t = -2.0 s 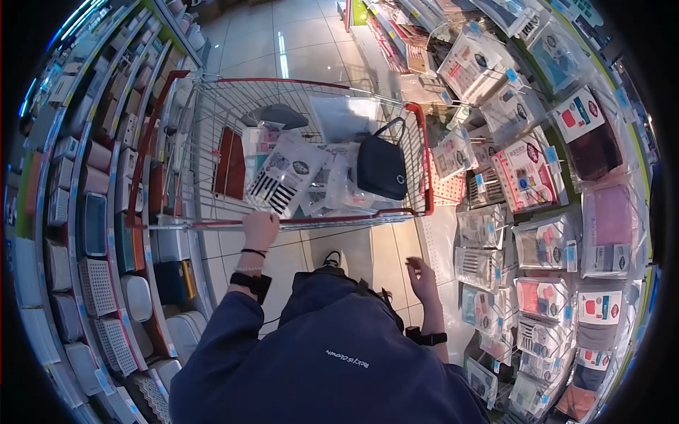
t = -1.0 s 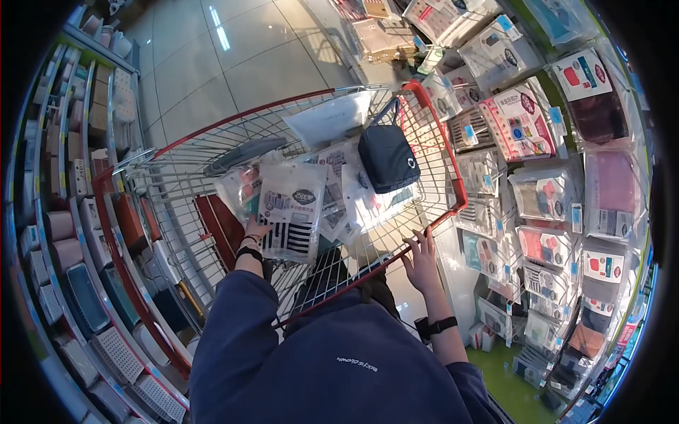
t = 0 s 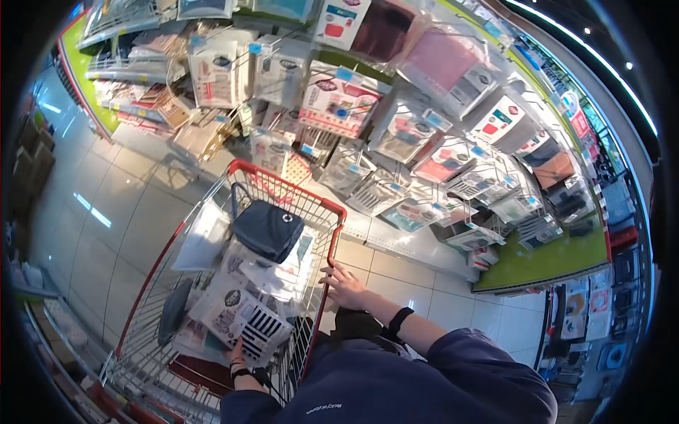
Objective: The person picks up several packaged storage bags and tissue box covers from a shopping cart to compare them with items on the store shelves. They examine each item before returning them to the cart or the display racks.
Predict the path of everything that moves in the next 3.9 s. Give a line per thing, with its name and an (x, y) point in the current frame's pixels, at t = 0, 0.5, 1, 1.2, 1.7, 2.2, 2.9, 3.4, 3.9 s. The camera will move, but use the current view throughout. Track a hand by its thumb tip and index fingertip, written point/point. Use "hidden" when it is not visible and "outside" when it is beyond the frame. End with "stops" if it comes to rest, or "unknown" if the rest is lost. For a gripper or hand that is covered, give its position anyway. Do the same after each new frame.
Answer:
red-trimmed wire shopping cart: (239, 291) (229, 284) (186, 301) stops
packaged navy-striped tissue cover: (242, 316) (237, 308) (255, 306) (291, 304) (338, 296) (363, 259) (388, 198) (371, 163) (396, 175)
packaged navy-striped tissue cover: hidden hidden hidden (201, 286) (240, 267) (259, 285) (298, 252) (301, 223) (305, 238)
left hand: (240, 334)/(232, 335) (233, 324)/(223, 319) (229, 337)/(221, 326) (243, 320)/(241, 312) (270, 313)/(258, 298) (254, 314)/(231, 304) (286, 279)/(274, 269) (293, 250)/(275, 244) (289, 267)/(266, 259)
right hand: (330, 294)/(322, 281) (330, 292)/(321, 282) (315, 297)/(304, 268) (325, 293)/(316, 272) (351, 288)/(346, 271) (379, 261)/(375, 253) (402, 215)/(401, 208) (383, 181)/(379, 175) (390, 200)/(389, 191)

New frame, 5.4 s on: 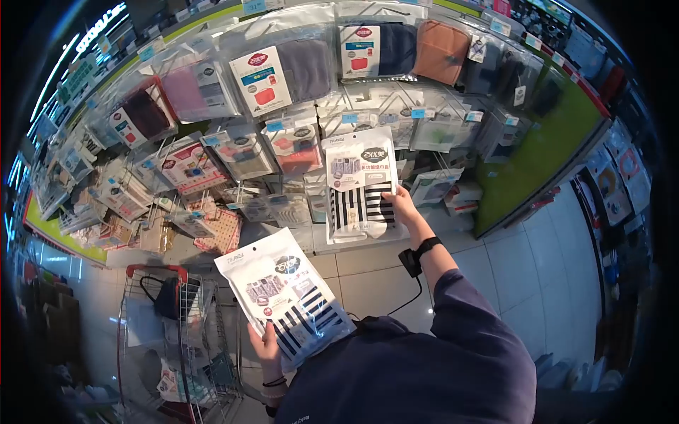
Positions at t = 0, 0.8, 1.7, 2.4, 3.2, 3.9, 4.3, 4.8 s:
packaged navy-striped tissue cover: (362, 185) (356, 163) hidden hidden hidden hidden hidden hidden
packaged navy-striped tissue cover: (284, 297) (273, 300) (352, 192) (359, 173) (352, 150) stops
left hand: (268, 324)/(255, 313) (261, 325)/(248, 315) (294, 320)/(281, 306) (297, 326)/(284, 313) (257, 331)/(246, 313) (101, 418)/(82, 388) (98, 352)/(99, 340) (189, 363)/(195, 375)
right hand: (383, 195)/(380, 186) (374, 167)/(375, 161) (372, 195)/(370, 189) (377, 177)/(376, 170) (362, 197)/(364, 187) (334, 280)/(334, 277) (300, 294)/(299, 290) (319, 297)/(321, 294)

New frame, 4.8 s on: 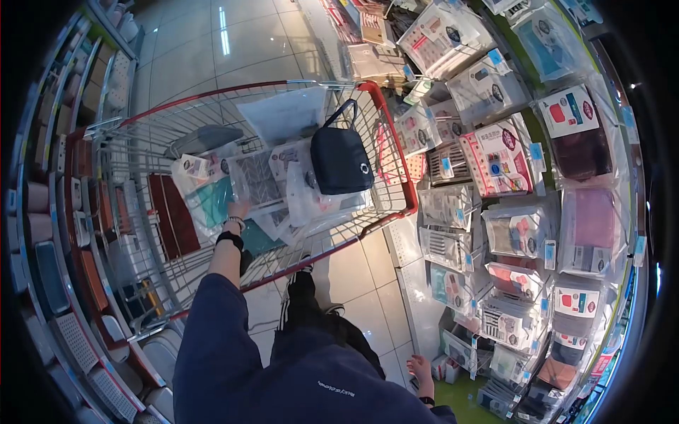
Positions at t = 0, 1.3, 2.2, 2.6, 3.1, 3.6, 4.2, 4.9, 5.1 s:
packaged gray herringbone tissue cover: (265, 176) (238, 155) (504, 359) (483, 385) (488, 394) (485, 396) (490, 382) (498, 372) (499, 371)
packaged gray herringbone tissue cover: hidden hidden hidden hidden hidden hidden (475, 367) (487, 390) (490, 391)
left hand: (251, 199)/(232, 202) (219, 213)/(212, 195) unknown
right hand: (412, 361)/(412, 357) (413, 322)/(414, 314) (501, 386)/(503, 368) (497, 395)/(500, 379) (493, 402)/(503, 393) (492, 408)/(497, 401) (495, 394)/(498, 392) (509, 379)/(512, 377) (510, 378)/(513, 376)

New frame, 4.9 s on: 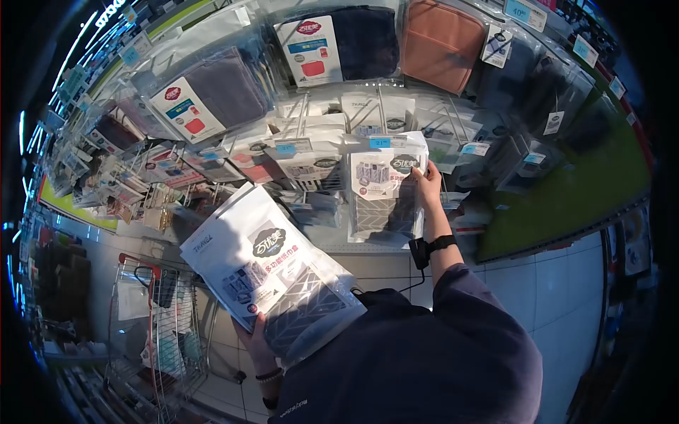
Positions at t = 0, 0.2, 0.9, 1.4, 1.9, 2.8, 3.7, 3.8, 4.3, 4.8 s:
packaged gray herringbone tissue cover: (386, 193) (388, 189) (362, 162) hidden hidden hidden hidden hidden hidden hidden
packaged gray herringbone tissue cover: (276, 273) (276, 270) (281, 271) (343, 229) (388, 200) (379, 160) hidden hidden hidden hidden
packaged gray herringbone tissue cover: hidden hidden (220, 201) (241, 268) (249, 276) (259, 286) (380, 207) (381, 212) (384, 205) (377, 172)
packaged green leaf-print cover: hidden hidden hidden hidden (183, 274) (204, 272) (261, 288) (261, 287) (266, 284) (266, 283)
left hand: (261, 317)/(239, 305) (263, 316)/(239, 302) (265, 317)/(247, 299) (258, 313)/(247, 300) (239, 317)/(231, 310) (255, 320)/(250, 314) (257, 323)/(255, 316) (256, 322)/(254, 315) (259, 321)/(256, 314) (261, 325)/(259, 321)
right hand: (414, 169)/(418, 159) (414, 165)/(419, 156) (320, 262)/(313, 246) (381, 213)/(374, 204) (415, 191)/(412, 187) (379, 191)/(392, 176) (412, 209)/(411, 199) (412, 213)/(412, 202) (413, 206)/(413, 197) (405, 165)/(420, 159)

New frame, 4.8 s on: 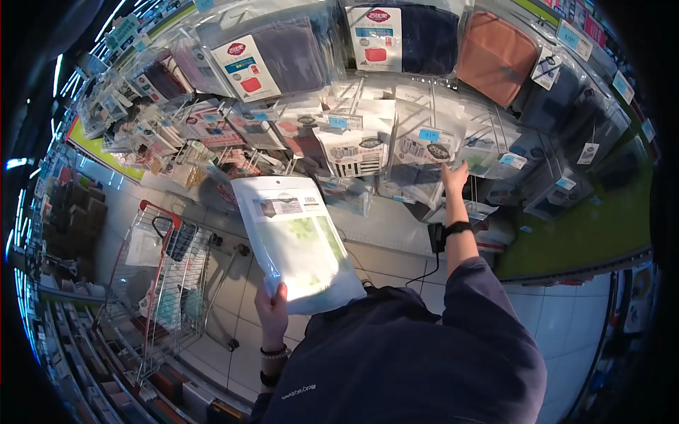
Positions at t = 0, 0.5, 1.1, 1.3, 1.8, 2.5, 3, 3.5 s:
packaged gray herringbone tissue cover: (419, 164) (429, 145) stops
packaged green leaf-print cover: (296, 244) (347, 214) (399, 207) (432, 210) (478, 211) (480, 211) (477, 208) (488, 181)
left hand: (281, 285)/(280, 281) (311, 279)/(303, 261) (328, 287)/(318, 265) (328, 289)/(320, 267) (336, 287)/(330, 262) (337, 290)/(331, 265) (338, 293)/(331, 268) (331, 294)/(324, 270)
right hand: (445, 164)/(460, 161) (385, 210)/(386, 194) (430, 213)/(434, 200) (458, 218)/(463, 206) (503, 221)/(511, 214) (502, 225)/(510, 216) (501, 219)/(509, 211) (500, 206)/(509, 206)

